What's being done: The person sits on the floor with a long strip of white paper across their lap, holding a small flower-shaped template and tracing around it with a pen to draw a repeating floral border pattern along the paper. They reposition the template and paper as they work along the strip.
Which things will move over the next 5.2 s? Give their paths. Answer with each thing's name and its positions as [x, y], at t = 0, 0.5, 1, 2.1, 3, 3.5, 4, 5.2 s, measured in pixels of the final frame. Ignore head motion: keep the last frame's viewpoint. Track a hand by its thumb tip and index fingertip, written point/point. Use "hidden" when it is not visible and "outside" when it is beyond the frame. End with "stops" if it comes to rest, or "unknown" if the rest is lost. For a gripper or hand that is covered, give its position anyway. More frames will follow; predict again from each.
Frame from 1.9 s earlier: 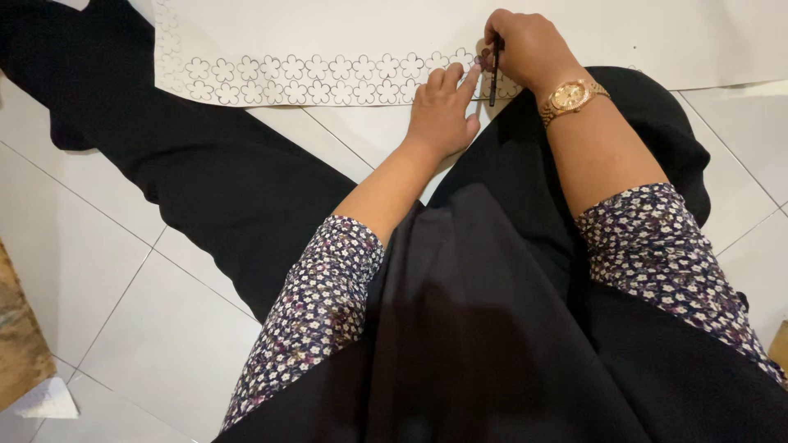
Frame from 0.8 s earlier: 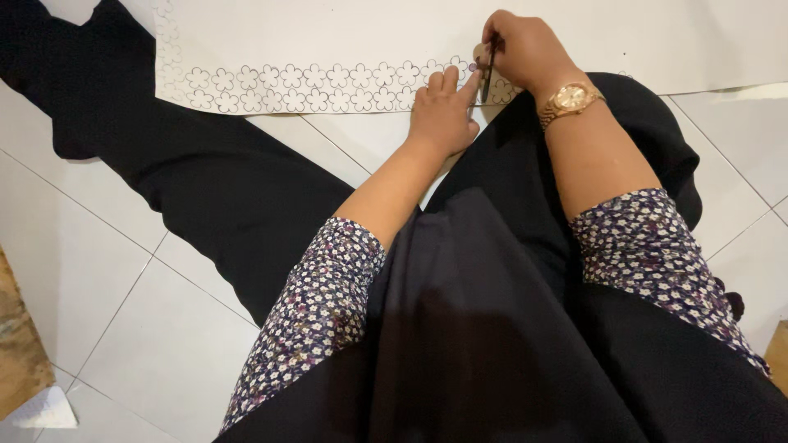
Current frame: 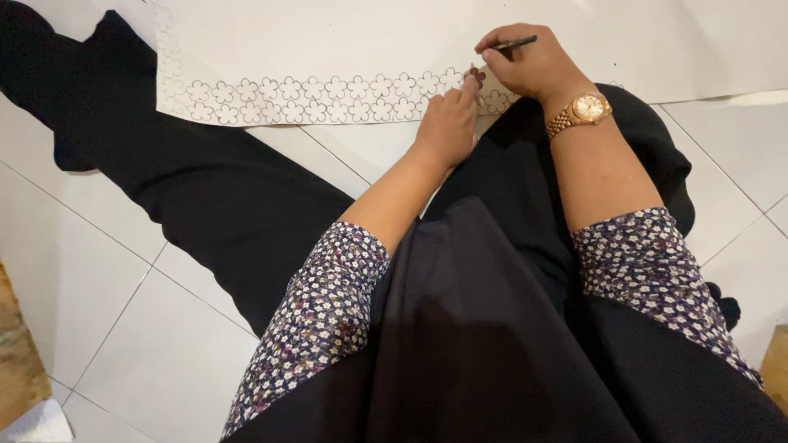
black pen: [508, 46] [505, 34] [504, 27] [504, 7] outside outside outside outside
small purple flower template: [474, 78] [478, 65] [479, 59] [482, 45] [484, 33] [488, 28] [489, 25] [490, 31]
left hand: [472, 132]/[472, 98] [474, 129]/[470, 90] [480, 122]/[471, 84] [485, 113]/[476, 56] [482, 107]/[472, 74] [483, 103]/[476, 58] [483, 105]/[475, 48] [480, 113]/[488, 38]
right hand: [486, 53]/[483, 50] [485, 50]/[486, 43] [487, 43]/[489, 39] [492, 22]/[492, 21] [494, 10]/[496, 9] [501, 1]/[502, 0] [500, 6]/[501, 6] [511, 8]/[514, 8]

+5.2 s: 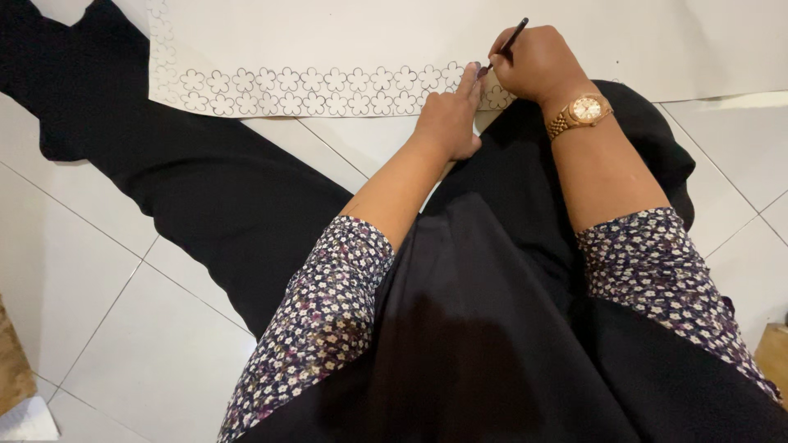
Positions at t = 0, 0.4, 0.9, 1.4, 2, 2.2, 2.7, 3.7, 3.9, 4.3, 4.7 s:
black pen: [508, 43] [507, 47] [502, 54] [502, 54] [502, 58] [498, 60] [507, 56] [502, 58] [506, 57] [502, 61] [498, 64]
small purple flower template: [478, 73] [479, 74] [479, 79] [478, 82] [478, 85] stops
left hand: [469, 141]/[476, 78] [468, 145]/[477, 83] [469, 154]/[470, 101] [465, 154]/[475, 94] [461, 156]/[475, 95] [463, 156]/[472, 101] [462, 159]/[478, 94] stops
right hand: [496, 55]/[499, 54] [496, 62]/[496, 60] [494, 67]/[494, 65] [492, 71]/[491, 67] [493, 73]/[491, 71] [486, 76]/[487, 73] [494, 69]/[496, 67] [489, 71]/[491, 69] [493, 69]/[495, 67] [492, 79]/[492, 77] [487, 81]/[487, 76]

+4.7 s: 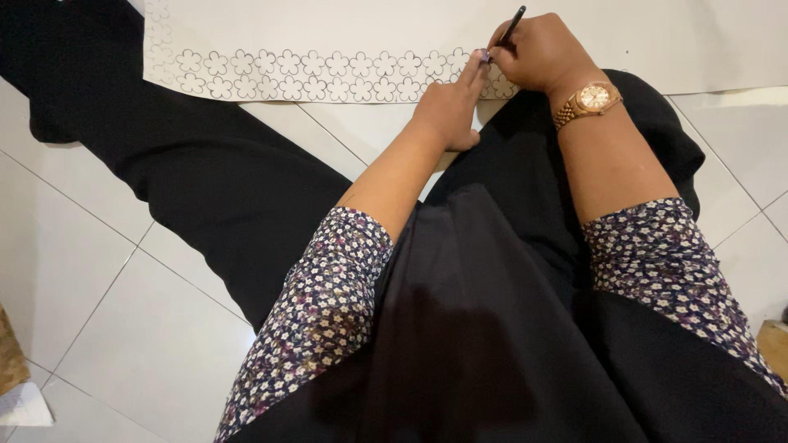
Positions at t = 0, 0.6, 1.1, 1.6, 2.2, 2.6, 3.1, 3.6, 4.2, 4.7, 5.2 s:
left hand: [466, 136]/[482, 66] [458, 134]/[479, 65] [460, 129]/[478, 63] [458, 113]/[473, 65] [457, 112]/[477, 56] [459, 114]/[477, 53] [458, 113]/[473, 53] [456, 113]/[476, 53] [453, 111]/[478, 58] [450, 115]/[472, 50] [452, 111]/[469, 47]

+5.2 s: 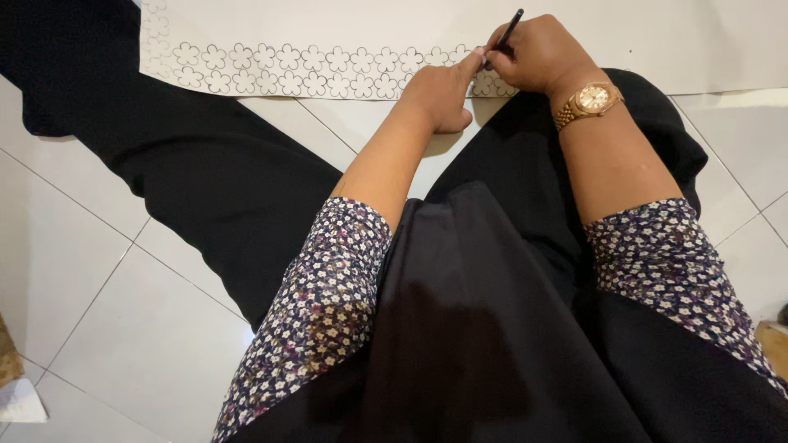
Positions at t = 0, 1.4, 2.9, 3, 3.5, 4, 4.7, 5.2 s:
left hand: [458, 111]/[476, 45] [453, 107]/[473, 42] [441, 110]/[475, 51] [442, 112]/[476, 57] [441, 110]/[476, 59] [441, 112]/[477, 55] [442, 110]/[480, 58] [445, 104]/[480, 58]
right hand: [491, 54]/[492, 47] [488, 52]/[487, 44] [478, 48]/[484, 42] [479, 48]/[484, 42] [481, 47]/[482, 39] [480, 43]/[483, 36] stops

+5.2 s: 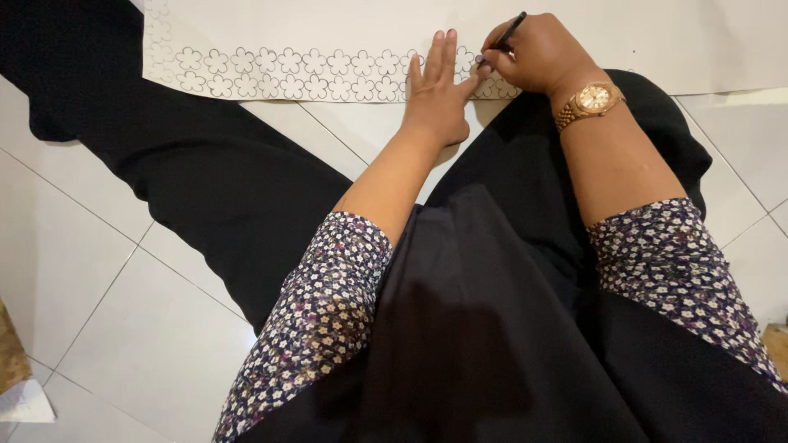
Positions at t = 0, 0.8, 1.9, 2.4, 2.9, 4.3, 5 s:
black pen: [505, 36] [501, 35] [497, 33] [504, 25] [505, 21] [515, 14] [502, 39]
left hand: [452, 115]/[486, 70] [451, 113]/[482, 63] [446, 115]/[480, 63] [448, 113]/[481, 62] [446, 116]/[477, 62] [449, 120]/[481, 60] [436, 115]/[437, 63]
right hand: [487, 53]/[489, 46] [483, 52]/[484, 44] [478, 49]/[481, 42] [484, 40]/[488, 34] [486, 36]/[489, 33] [497, 26]/[498, 25] [503, 54]/[496, 36]

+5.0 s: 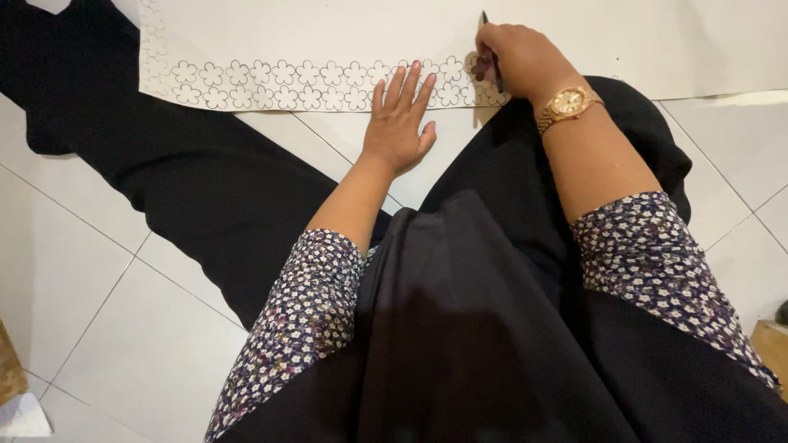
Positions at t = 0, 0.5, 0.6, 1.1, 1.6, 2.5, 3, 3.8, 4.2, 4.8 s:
black pen: [492, 53] [499, 53] [510, 50] [509, 53] [521, 59] [521, 57] hidden hidden hidden [571, 83]
small purple flower template: [481, 68] [488, 65] [498, 64] [502, 72] [512, 78] [514, 70] [515, 91] stops
left hand: [432, 125]/[431, 76] [432, 129]/[433, 80] [430, 129]/[432, 80] [430, 130]/[432, 80] [443, 133]/[445, 83] [447, 129]/[448, 81] [441, 138]/[443, 90] [438, 135]/[440, 86] [435, 143]/[437, 95] [421, 120]/[422, 75]
right hand: [493, 67]/[487, 50] [499, 65]/[496, 51] [506, 52]/[507, 47] [505, 59]/[504, 49] [519, 60]/[518, 57] [512, 67]/[516, 55] [594, 419]/[573, 396] outside outside [536, 93]/[555, 75]

